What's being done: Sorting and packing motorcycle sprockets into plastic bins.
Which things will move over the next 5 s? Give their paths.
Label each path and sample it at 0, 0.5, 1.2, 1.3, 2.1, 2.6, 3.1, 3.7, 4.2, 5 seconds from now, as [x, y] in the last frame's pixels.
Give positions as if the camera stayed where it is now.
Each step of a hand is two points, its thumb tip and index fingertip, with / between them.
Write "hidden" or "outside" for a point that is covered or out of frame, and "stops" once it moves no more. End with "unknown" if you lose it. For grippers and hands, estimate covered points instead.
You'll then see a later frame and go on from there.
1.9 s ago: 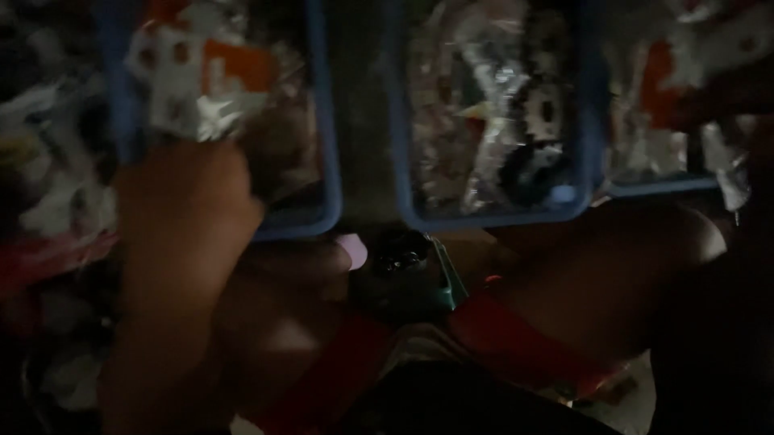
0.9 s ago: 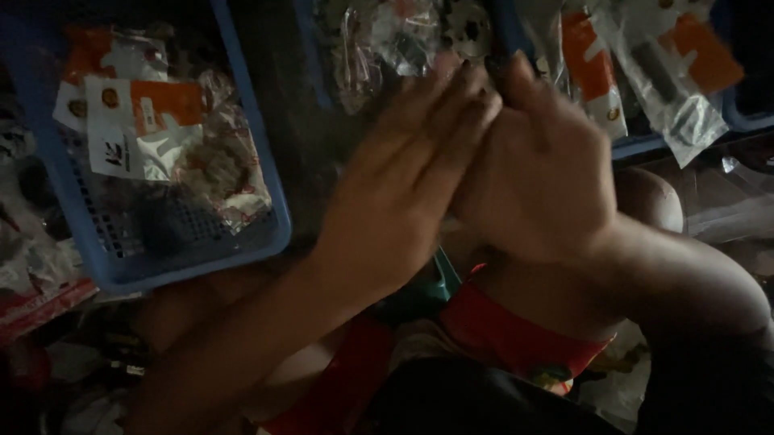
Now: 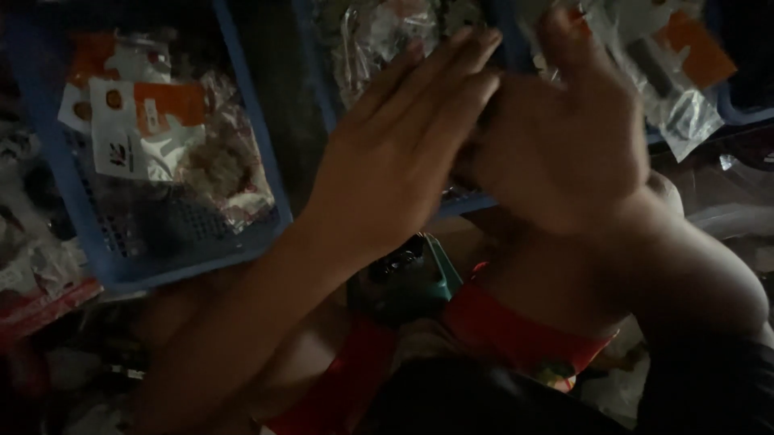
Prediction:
dark wiping rag: hidden [358, 146] [339, 109] [338, 106] [345, 106] [337, 107] [338, 119] [338, 114] hidden hidden
bare black sprocket: [481, 149] [481, 149] [475, 158] [474, 155] [424, 179] [416, 174] stops
orange and white sprocket packet: [148, 129] [148, 129] [148, 129] [148, 129] [148, 129] [148, 129] [148, 129] [148, 129] [148, 129] [144, 109]
left hand: [470, 122]/[492, 72] [371, 148]/[381, 102] [367, 113]/[361, 81] [367, 114]/[361, 83] [357, 111]/[364, 72] [351, 107]/[366, 81] [359, 109]/[377, 90] [342, 114]/[362, 79] [332, 134]/[363, 76] [181, 141]/[150, 159]
right hand: [563, 21]/[440, 42] [503, 136]/[484, 106] [518, 159]/[492, 135] [515, 155]/[496, 133] [439, 172]/[413, 149] [453, 157]/[449, 152] [466, 149]/[438, 151] [478, 138]/[436, 150] [458, 153]/[437, 141] [477, 166]/[453, 148]

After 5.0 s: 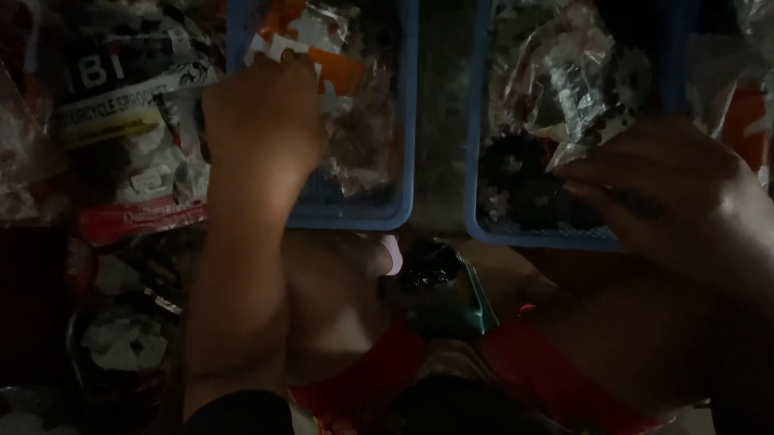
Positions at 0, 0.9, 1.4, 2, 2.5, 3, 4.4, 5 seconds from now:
dark wiping rag: hidden [556, 171] hidden hidden [509, 101] hidden [274, 61] [539, 171]
gold sprocket in clear bag: [357, 139] [633, 165] [654, 130] [630, 189] [575, 182] [730, 114] [573, 170] hidden
orange and white sprocket packet: [308, 75] [363, 102] [363, 102] [363, 102] [363, 102] [363, 102] [321, 77] [619, 174]
left hand: [322, 110]/[295, 118] [559, 176]/[591, 125] [671, 321]/[681, 182] [606, 253]/[614, 205] [560, 122]/[550, 76] [532, 144]/[584, 117] [316, 77]/[289, 43] [605, 196]/[603, 145]
right hand: [589, 199]/[570, 176] [685, 175]/[606, 102] [724, 153]/[646, 137] [603, 213]/[624, 162] [656, 180]/[644, 159] outside [603, 205]/[581, 137] [594, 218]/[571, 147]

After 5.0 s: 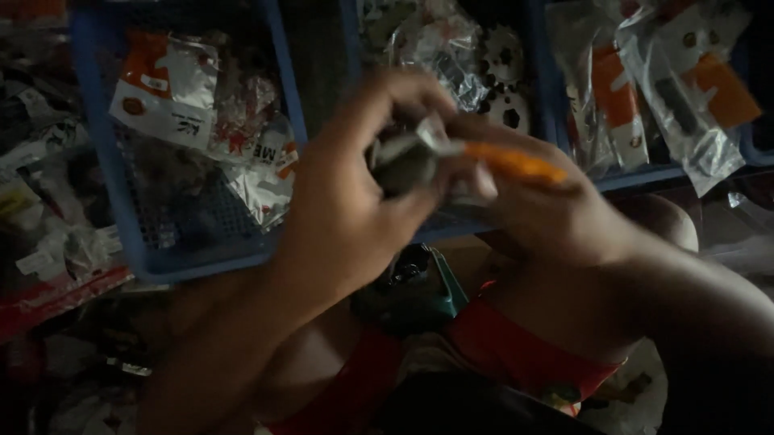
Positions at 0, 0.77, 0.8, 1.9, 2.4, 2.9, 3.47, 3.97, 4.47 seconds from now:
orange and white sprocket packet: [478, 155] [444, 110] [443, 111] [446, 130] [504, 172] [448, 172] outside [382, 18] [402, 6]
orange and white sprocket packet: [167, 87] [167, 87] [167, 87] [167, 87] [167, 87] [167, 87] [167, 87] [143, 71] [155, 60]
left hand: [469, 178]/[448, 132] [514, 173]/[484, 77] [520, 183]/[495, 85] [517, 234]/[490, 121] [442, 185]/[448, 144] [450, 143]/[453, 86] [268, 128]/[293, 53] [208, 124]/[155, 80] [238, 116]/[180, 53]
right hand: [483, 199]/[458, 135] [572, 95]/[490, 74] [565, 111]/[499, 76] [484, 209]/[508, 105] [563, 159]/[582, 102] [446, 226]/[446, 197] [574, 43]/outside [392, 89]/[365, 37] [368, 84]/[358, 35]

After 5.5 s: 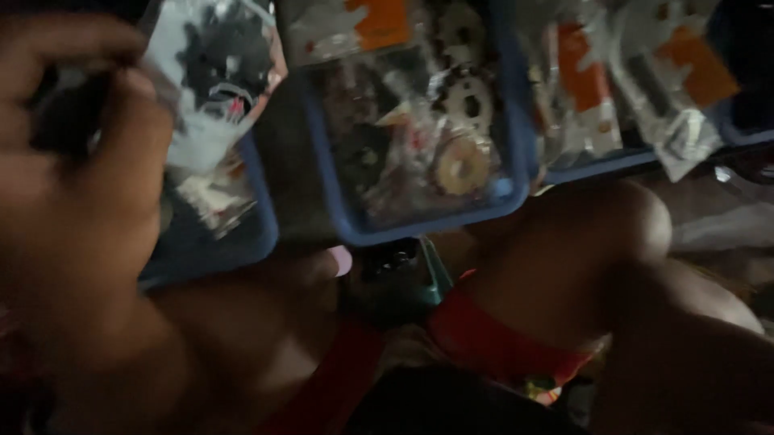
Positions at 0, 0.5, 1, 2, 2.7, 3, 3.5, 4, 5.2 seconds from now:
dark wiping rag: [66, 109] [157, 177] [247, 246] [254, 129] [297, 137] [313, 140] [338, 144] [451, 174] hidden
orange and white sprocket packet: [215, 75] [251, 112] [296, 157] [412, 147] [452, 209] [399, 187] [436, 186] [431, 145] [377, 127]
grey sprocket in clear red-printed bag: hidden hidden hidden hidden [117, 96] [117, 96] [117, 96] [117, 96] [124, 79]

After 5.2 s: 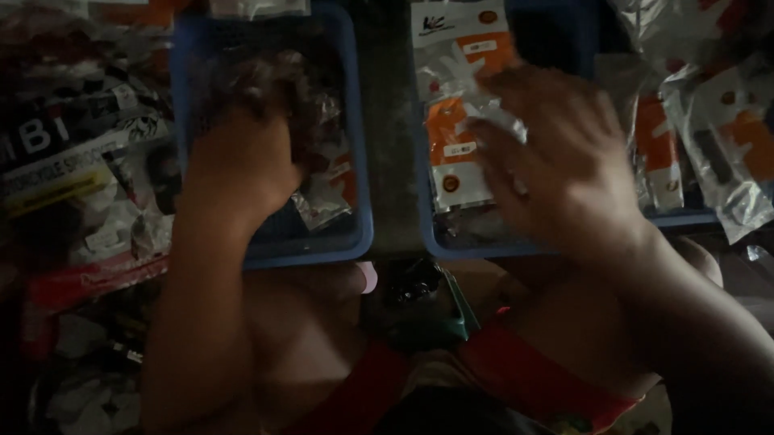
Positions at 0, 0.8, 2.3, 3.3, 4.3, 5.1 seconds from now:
dark wiping rag: hidden hidden [405, 186] hidden hidden [378, 157]
orange and white sprocket packet: [466, 151] [467, 163] [491, 207] stops
grey sprocket in clear red-printed bag: [266, 91] [280, 94] [489, 108] [563, 174] [494, 216] [559, 75]
left hand: [300, 164]/[274, 84] [262, 152]/[266, 171] [394, 110]/[395, 123] [519, 218]/[548, 161] [499, 186]/[514, 165] [388, 133]/[402, 125]
right hand: [483, 139]/[481, 118] [465, 152]/[448, 98] [546, 124]/[540, 62] [635, 140]/[561, 116] [485, 252]/[466, 208] [496, 143]/[520, 66]

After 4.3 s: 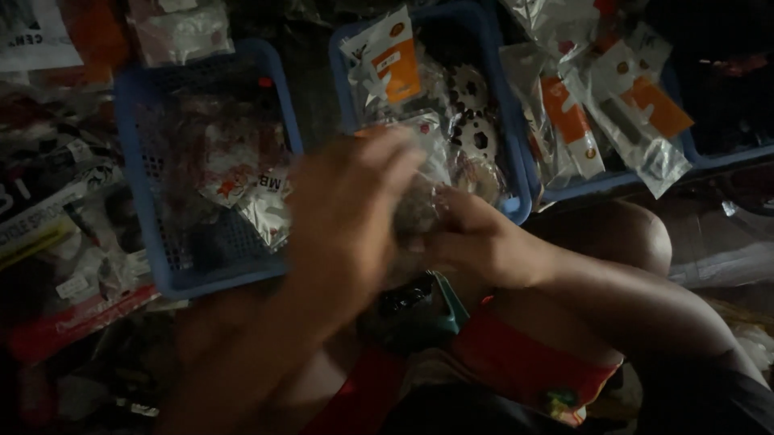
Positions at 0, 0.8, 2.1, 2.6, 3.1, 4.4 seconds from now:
dark wiping rag: hidden [284, 177] [129, 118] [265, 135] hidden [429, 131]
grey sprocket in clear red-printed bag: [414, 205] [446, 55] [446, 66] stops
grey sprocket in clear red-printed bag: [224, 143] [224, 143] [186, 157] [371, 175] [407, 132] [450, 175]
left hand: [406, 176]/[409, 153] [287, 152]/[299, 140] [164, 111]/[149, 94] [311, 137]/[304, 117] [362, 155]/[373, 90] [459, 225]/[472, 152]
right hand: [422, 241]/[397, 203] [410, 133]/[409, 54] [435, 133]/[413, 123] [418, 171]/[395, 151] [441, 140]/[421, 123] [484, 193]/[434, 177]

